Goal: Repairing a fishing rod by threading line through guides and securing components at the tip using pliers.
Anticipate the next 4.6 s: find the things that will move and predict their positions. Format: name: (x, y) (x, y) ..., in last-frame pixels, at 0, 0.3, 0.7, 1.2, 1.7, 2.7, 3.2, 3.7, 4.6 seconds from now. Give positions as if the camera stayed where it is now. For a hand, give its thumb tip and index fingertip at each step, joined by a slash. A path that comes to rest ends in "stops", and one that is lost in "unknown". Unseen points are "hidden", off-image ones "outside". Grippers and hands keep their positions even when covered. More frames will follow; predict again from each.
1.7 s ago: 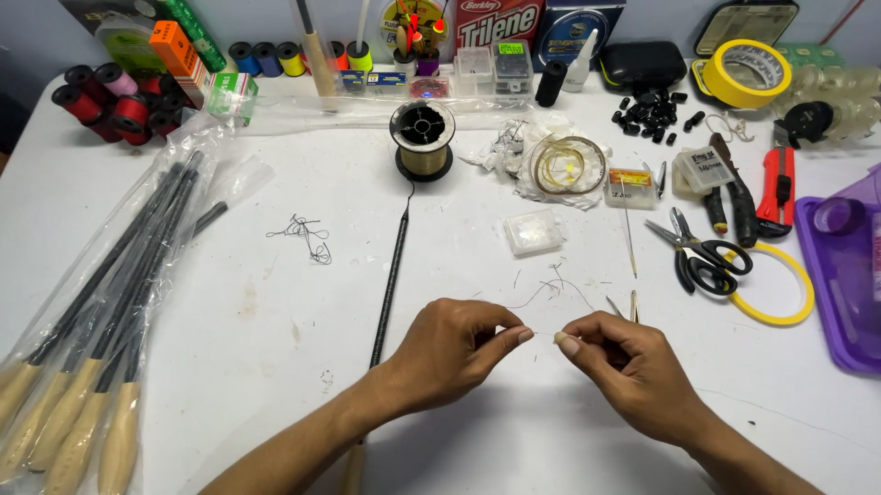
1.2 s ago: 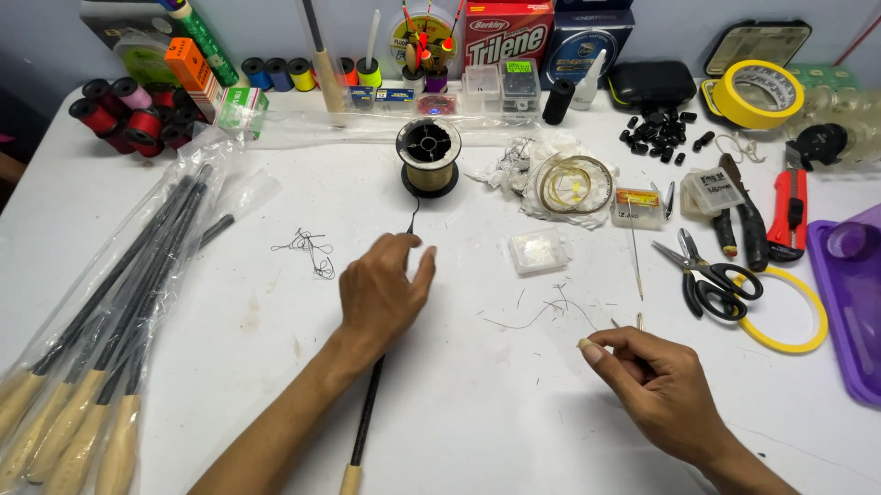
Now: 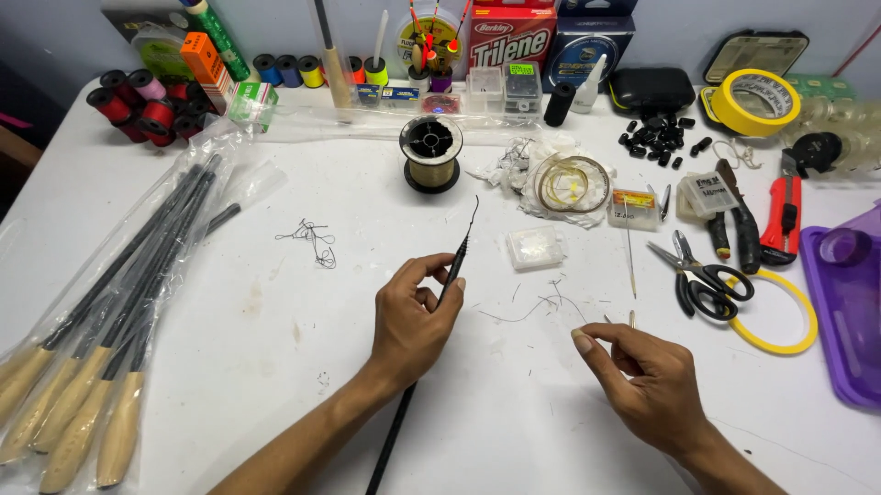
black fishing rod with wooden handle: (407, 396) (418, 459) outside outside outside outside outside outside outside
thin clear fishing line: (743, 430) (748, 436) (763, 466) (726, 460) (724, 456) (719, 456) (717, 453) (711, 448) (706, 446)
left hand: (459, 283)/(457, 263) (479, 331)/(477, 307) (505, 370)/(503, 348) (511, 402)/(505, 394) (521, 413)/(523, 393) (520, 411)/(533, 378) (528, 382)/(524, 402) (507, 386)/(518, 378) (510, 393)/(513, 370)
right hand: (582, 344)/(581, 339) (581, 348)/(579, 346) (585, 346)/(580, 351) (561, 364)/(557, 371) (557, 380)/(549, 392) (556, 365)/(542, 369) (548, 379)/(532, 375) (561, 384)/(559, 392) (557, 400)/(555, 411)

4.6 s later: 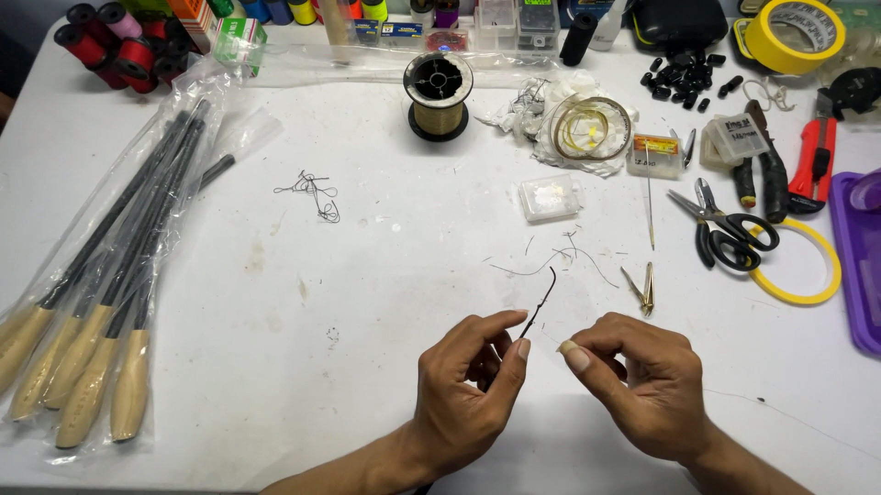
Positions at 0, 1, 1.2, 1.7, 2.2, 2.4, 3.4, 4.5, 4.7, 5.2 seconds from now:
black fishing rod with wooden handle: (425, 487) (523, 339) (523, 339) (523, 338) (426, 485) (430, 480) (436, 474) (427, 480) stops
right hand: (573, 351)/(570, 361) (570, 351)/(564, 359) (568, 351)/(565, 359) (566, 353)/(564, 361) (568, 347)/(565, 355) (569, 345)/(566, 353) (547, 356)/(540, 358) (555, 364)/(553, 345) (566, 362)/(560, 336) (563, 357)/(549, 336)

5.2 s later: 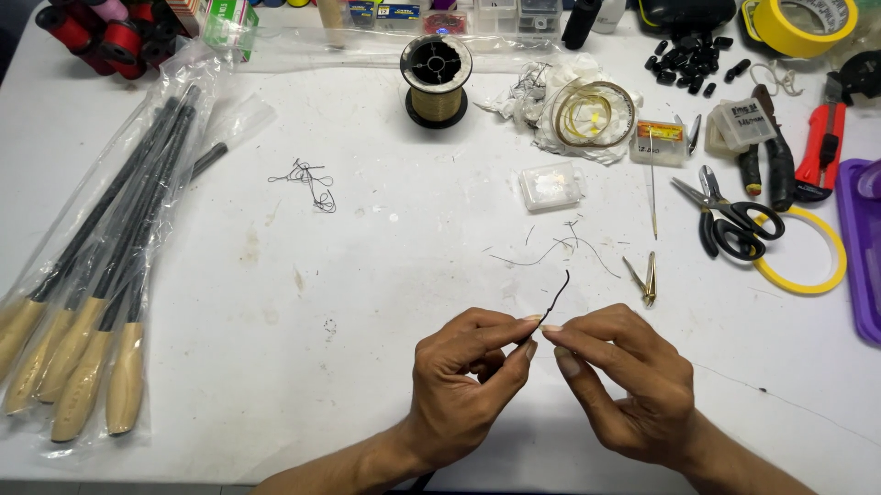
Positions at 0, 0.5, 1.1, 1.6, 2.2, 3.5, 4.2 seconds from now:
black fishing rod with wooden handle: (425, 479) (431, 470) (432, 461) (434, 452) (437, 448) (429, 450) (425, 451)
thin clear fishing line: (730, 378) (743, 381) (648, 364) (653, 365) (647, 362) (637, 357) (578, 347)
long thin metal needle tool: (652, 195) (652, 195) (652, 195) (670, 174) (637, 207) (630, 216) (590, 334)
left hand: (528, 348)/(537, 320) (527, 344)/(534, 318) (521, 340)/(529, 313) (516, 333)/(523, 306) (513, 327)/(516, 301) stops
right hand: (566, 350)/(552, 329) (593, 327)/(589, 306) (653, 195)/(667, 188) (659, 190)/(667, 202) (627, 216)/(631, 221) (643, 224)/(648, 236) (622, 337)/(631, 332)

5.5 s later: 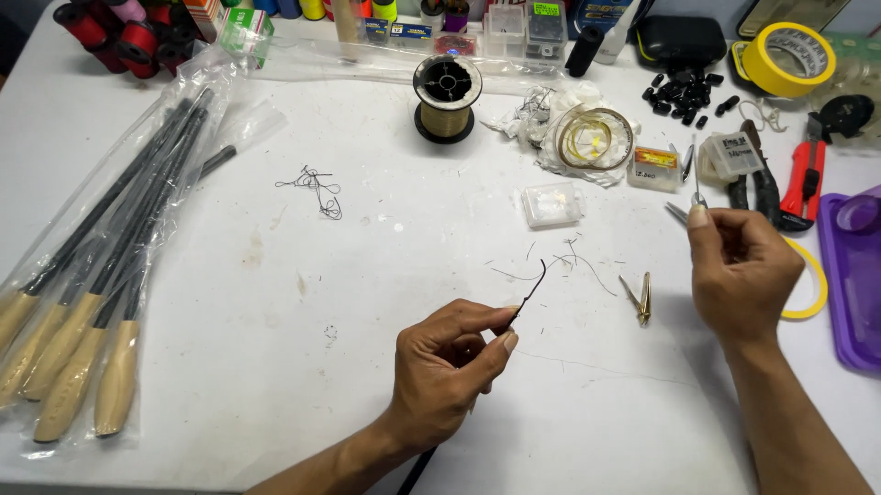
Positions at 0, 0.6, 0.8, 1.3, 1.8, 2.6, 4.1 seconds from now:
black fishing rod with wooden handle: (424, 459) (436, 461) (438, 457) (440, 453) (444, 449) (444, 446) (283, 233)
long thin metal needle tool: (697, 193) (647, 196) (647, 207) stops
gold nail clippers: (641, 301) (641, 301) (641, 301) (641, 301) (646, 296) (647, 294) (769, 155)
left hand: (510, 340)/(517, 313) (517, 344)/(520, 317) (518, 343)/(519, 315) (515, 341)/(519, 316) (518, 342)/(511, 305) (519, 332)/(503, 339) (558, 220)/(543, 227)
right hand: (700, 212)/(703, 217) (652, 207)/(668, 219) (638, 238)/(657, 243) (624, 308)/(648, 298) (627, 300)/(644, 297) (632, 296)/(642, 295) (708, 199)/(743, 109)

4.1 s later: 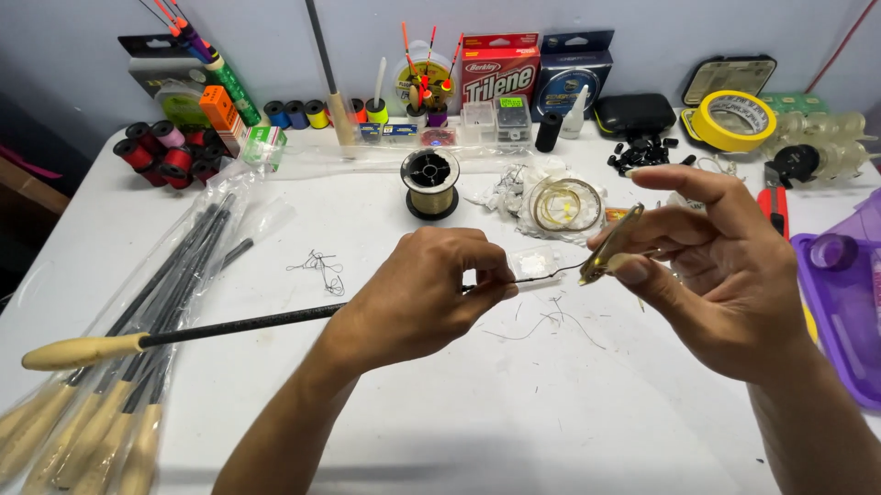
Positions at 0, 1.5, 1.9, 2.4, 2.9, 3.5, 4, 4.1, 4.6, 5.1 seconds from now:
black fishing rod with wooden handle: (282, 319) (290, 306) (291, 308) (292, 306) (292, 306) (294, 307) (256, 386) (468, 273) (380, 447) (441, 479)
gold nail clippers: (611, 245) (576, 269) (576, 271) (575, 274) (572, 274) (603, 233) (607, 323) (606, 330) stops
left hand: (515, 289)/(504, 295) (509, 280)/(499, 291) (507, 281)/(498, 291) (508, 279)/(503, 287) (507, 280)/(505, 288) (509, 280)/(501, 286) (477, 273)/(474, 283) (469, 286)/(466, 295) (514, 322)/(509, 331) (523, 351)/(519, 363)
right hand: (626, 264)/(642, 191) (584, 310)/(605, 254) (582, 311)/(604, 257) (587, 315)/(612, 260) (586, 314)/(607, 260) (603, 261)/(632, 207) (596, 317)/(622, 325) (592, 324)/(620, 330) (556, 335)/(545, 302) (576, 346)/(546, 341)

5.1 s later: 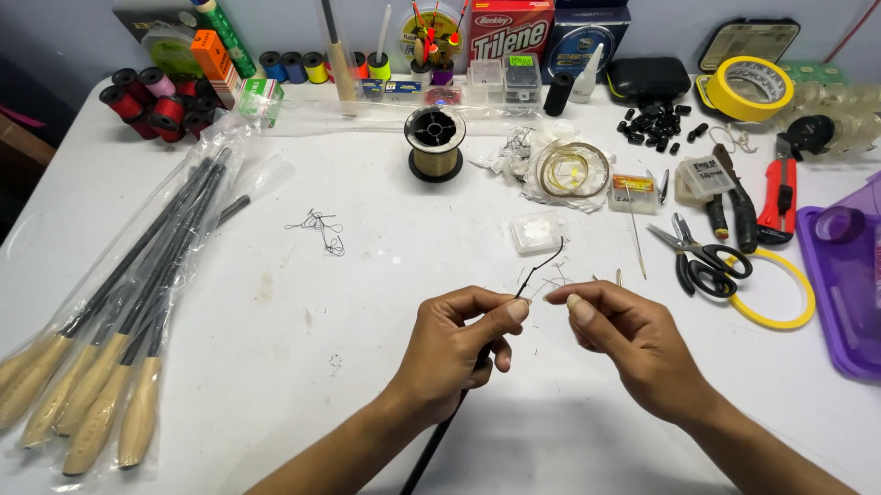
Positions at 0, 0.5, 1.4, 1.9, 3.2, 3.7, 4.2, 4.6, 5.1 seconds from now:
black fishing rod with wooden handle: (442, 430) (435, 454) (431, 458) (434, 456) (440, 451) stops
thin clear fishing line: (544, 302) (554, 331) (556, 343) (557, 346) (552, 363) (548, 368) (560, 353) (560, 353) (547, 364)
left hand: (527, 309)/(522, 321) (510, 338)/(517, 340) (501, 348)/(512, 346) (503, 347)/(520, 352) (506, 353)/(527, 362) (508, 354)/(530, 360) (505, 351)/(509, 357) (505, 348)/(519, 363) (507, 350)/(528, 368)
right hand: (581, 305)/(550, 301) (595, 349)/(590, 358) (603, 357)/(597, 363) (603, 357)/(597, 363) (578, 381)/(576, 384) (576, 392)/(568, 392) (597, 368)/(594, 363) (598, 368)/(596, 366) (576, 389)/(568, 383)

